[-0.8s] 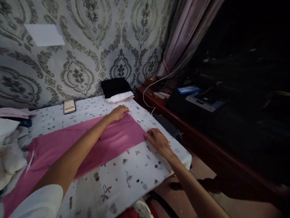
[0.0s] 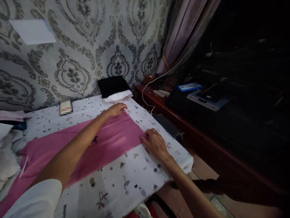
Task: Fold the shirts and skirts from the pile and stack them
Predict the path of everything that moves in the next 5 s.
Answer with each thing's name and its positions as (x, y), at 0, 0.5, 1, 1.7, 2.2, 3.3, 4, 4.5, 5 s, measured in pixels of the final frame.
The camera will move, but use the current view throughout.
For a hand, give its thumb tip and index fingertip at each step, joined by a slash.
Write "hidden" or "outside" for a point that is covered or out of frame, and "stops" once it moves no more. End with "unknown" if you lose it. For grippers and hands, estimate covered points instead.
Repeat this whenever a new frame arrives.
pink shirt: (86, 148) (86, 149) (73, 156) (73, 154) (73, 154) (94, 144) (95, 145) (91, 148) (94, 145)
left hand: (121, 111)/(127, 111) (117, 110)/(120, 112) (85, 124)/(86, 122) (82, 124)/(78, 118) (79, 129)/(78, 124) (105, 112)/(104, 113) (115, 126)/(112, 117) (78, 120)/(78, 117) (60, 134)/(54, 135)
right hand: (142, 136)/(144, 138) (135, 133)/(138, 133) (93, 160)/(88, 163) (94, 168)/(88, 173) (93, 171)/(87, 175) (126, 140)/(131, 144) (106, 163)/(106, 146) (103, 168)/(101, 156) (55, 195)/(45, 189)

